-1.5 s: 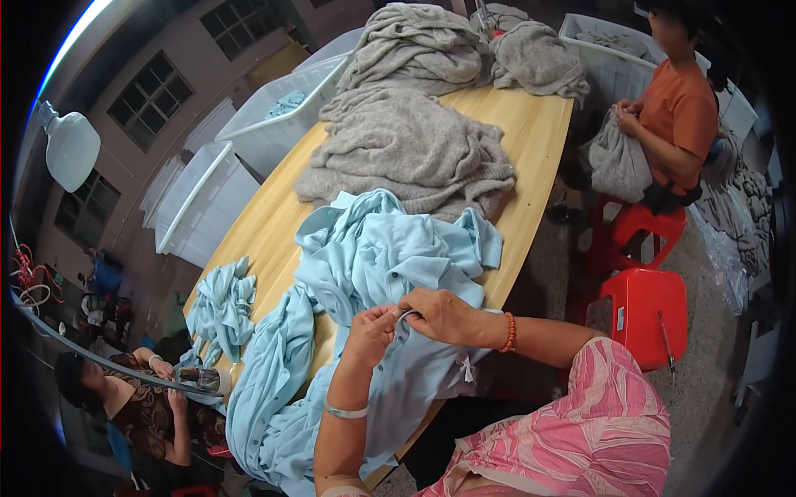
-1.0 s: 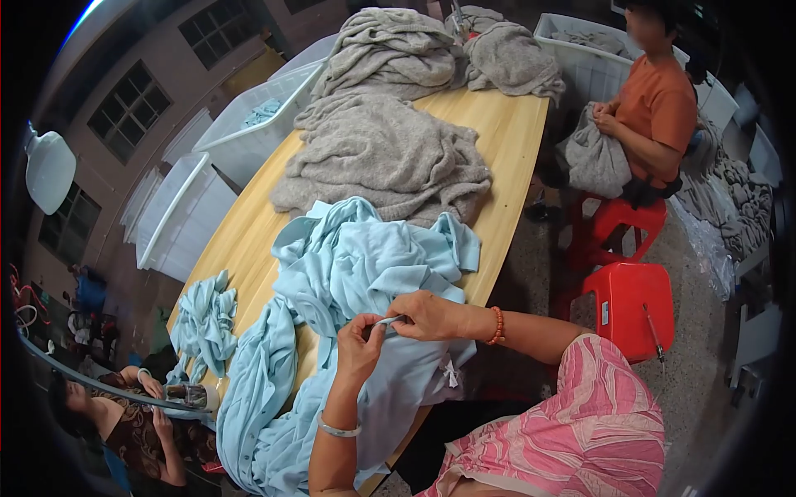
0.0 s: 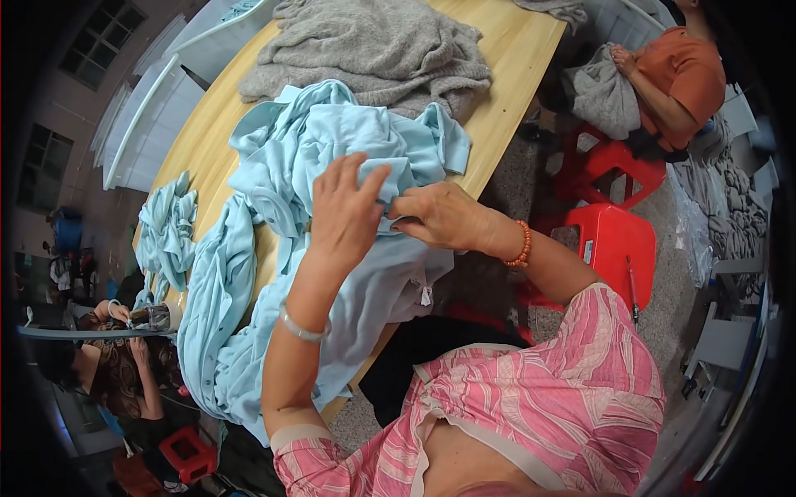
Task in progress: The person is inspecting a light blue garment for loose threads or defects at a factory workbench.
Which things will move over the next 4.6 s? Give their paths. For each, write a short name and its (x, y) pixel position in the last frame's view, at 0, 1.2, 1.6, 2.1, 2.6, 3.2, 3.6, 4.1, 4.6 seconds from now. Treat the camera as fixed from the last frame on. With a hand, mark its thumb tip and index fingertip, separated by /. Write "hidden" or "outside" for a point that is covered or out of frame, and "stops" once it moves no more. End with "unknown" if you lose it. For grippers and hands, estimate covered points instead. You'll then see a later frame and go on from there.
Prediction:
light blue buttoned cardigan: (371, 255) (375, 243) (378, 240) (370, 242) (373, 234) (374, 228) (375, 231) (370, 229) (370, 225)
left hand: (371, 189)/(370, 177) (376, 213)/(367, 202) (368, 211)/(363, 201) (332, 156)/(329, 130) (331, 170)/(331, 163) (341, 172)/(337, 174) (350, 175)/(351, 181) (359, 187)/(358, 178) (356, 190)/(357, 191)
right hand: (401, 226)/(401, 217) (392, 199)/(388, 192) (387, 197)/(386, 192) (385, 200)/(380, 192) (369, 199)/(363, 194) (364, 199)/(361, 192) (364, 194)/(364, 182) (369, 188)/(370, 177) (379, 192)/(373, 187)

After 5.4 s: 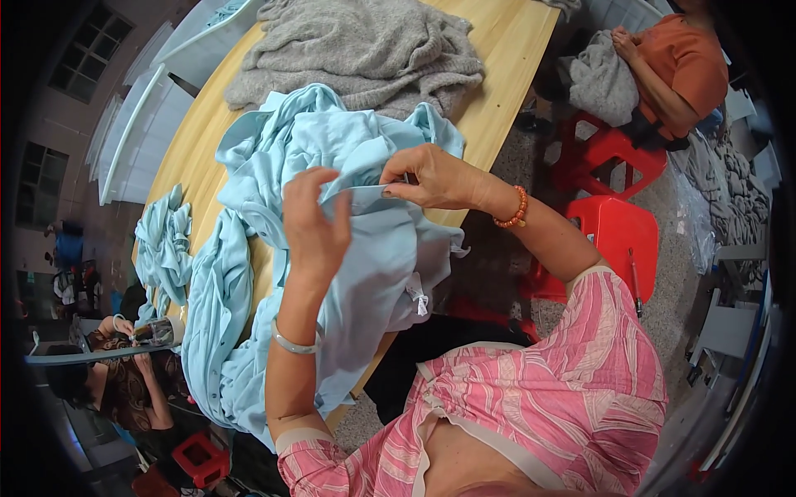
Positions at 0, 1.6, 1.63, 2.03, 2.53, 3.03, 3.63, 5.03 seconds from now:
light blue buttoned cardigan: (371, 236) (373, 228) (373, 228) (374, 234) (379, 244) (372, 248) (389, 245) (416, 148)
left hand: (346, 193)/(336, 177) (353, 146)/(352, 150) (353, 145)/(352, 150) (374, 158)/(369, 161) (380, 158)/(379, 165) (376, 180)/(376, 178) (366, 196)/(367, 199) (364, 363)/(320, 358)
right hand: (389, 193)/(390, 184) (382, 175)/(382, 165) (383, 174)/(383, 164) (385, 169)/(381, 160) (386, 166)/(378, 154) (386, 178)/(379, 168) (388, 199)/(381, 193) (427, 107)/(405, 62)

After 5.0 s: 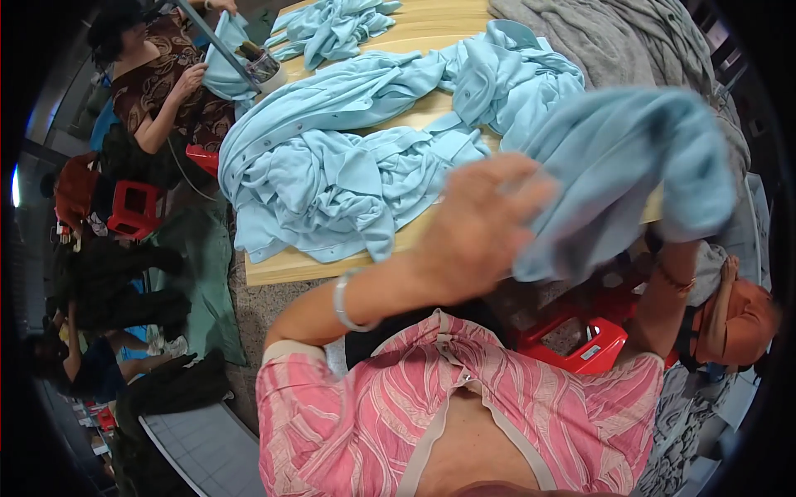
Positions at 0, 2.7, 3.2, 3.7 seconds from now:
light blue buttoned cardigan: (616, 168) (566, 71) stops
light blue buttoned cardigan: hidden (110, 259) (468, 105) (394, 101)
right hand: (658, 159)/(672, 132) (211, 94)/(190, 95) unknown

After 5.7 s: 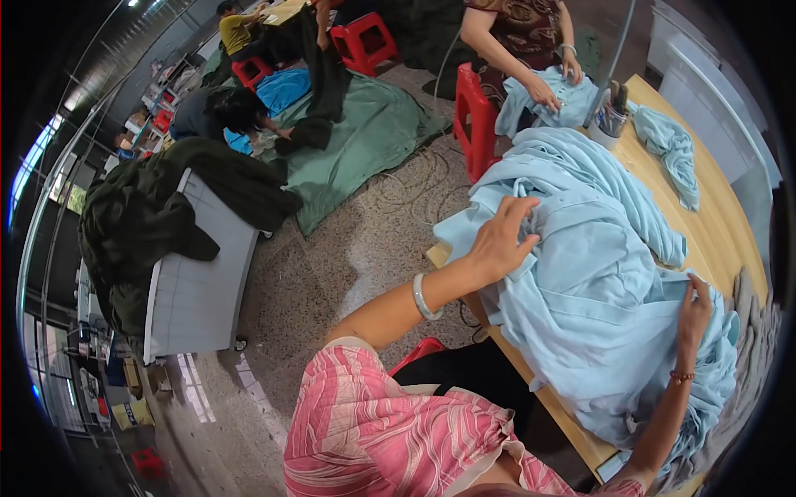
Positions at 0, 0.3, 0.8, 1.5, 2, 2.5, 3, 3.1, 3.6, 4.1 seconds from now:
light blue buttoned cardigan: (609, 304) (631, 307) (623, 375) (622, 369) (619, 365) (614, 362) (618, 362) (618, 361) (618, 363) (626, 372)
left hand: (534, 240)/(535, 206) (534, 236)/(545, 215) (532, 323)/(533, 306) (510, 331)/(518, 322) (533, 342)/(541, 326) (528, 338)/(527, 334) (537, 304)/(539, 295) (541, 279)/(542, 270) (538, 276)/(537, 271) (532, 272)/(530, 272)

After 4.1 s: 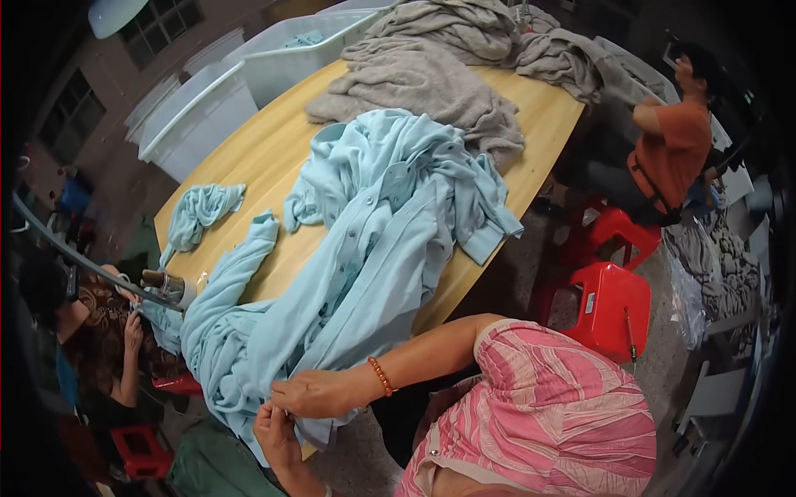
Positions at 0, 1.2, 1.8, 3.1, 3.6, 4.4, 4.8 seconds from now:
light blue buttoned cardigan: (367, 280) (339, 312) (335, 315) (311, 356) (309, 346) stops
left hand: (276, 405)/(279, 403) (289, 400)/(288, 397) (289, 403)/(289, 399) (295, 398)/(295, 395) (290, 408)/(273, 400) (323, 384)/(313, 379) (323, 382)/(316, 378)
right hand: (295, 408)/(290, 401) (306, 394)/(296, 391) (298, 399)/(301, 397) (304, 395)/(307, 394) (324, 370)/(325, 365) (319, 381)/(319, 378) (317, 378)/(314, 379)

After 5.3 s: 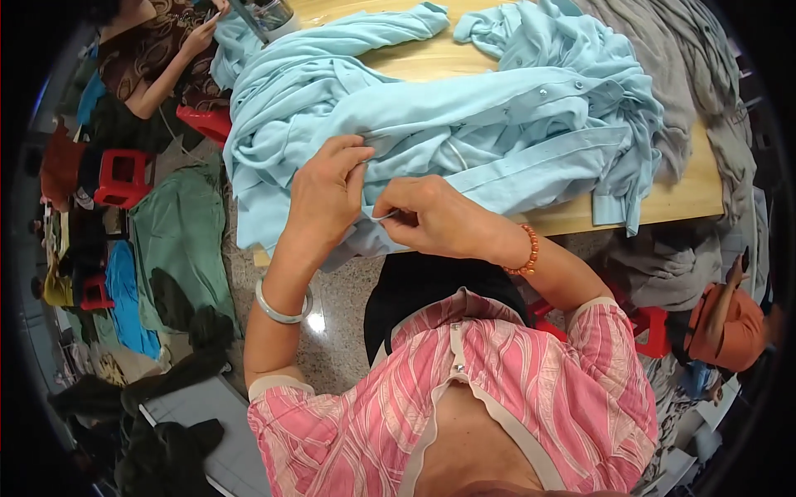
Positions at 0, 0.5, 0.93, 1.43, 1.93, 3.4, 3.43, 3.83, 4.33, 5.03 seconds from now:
light blue buttoned cardigan: (473, 149) (476, 144) (462, 140) (456, 138) (453, 134) (441, 151) (448, 150) (498, 140) stops
left hand: (359, 166)/(368, 152) (363, 158)/(356, 156) (377, 158)/(370, 154) (391, 157)/(391, 163) (399, 160)/(397, 157) (359, 181)/(357, 173) (355, 181)/(353, 175) (401, 186)/(405, 170) (386, 186)/(378, 179) (367, 145)/(378, 131)
right hand: (393, 220)/(389, 211) (397, 205)/(392, 199) (402, 178)/(396, 174) (402, 163)/(394, 151) (412, 157)/(393, 146) (429, 191)/(427, 182) (435, 191)/(432, 181) (431, 178)/(430, 169) (414, 162)/(412, 175) (418, 200)/(413, 188)

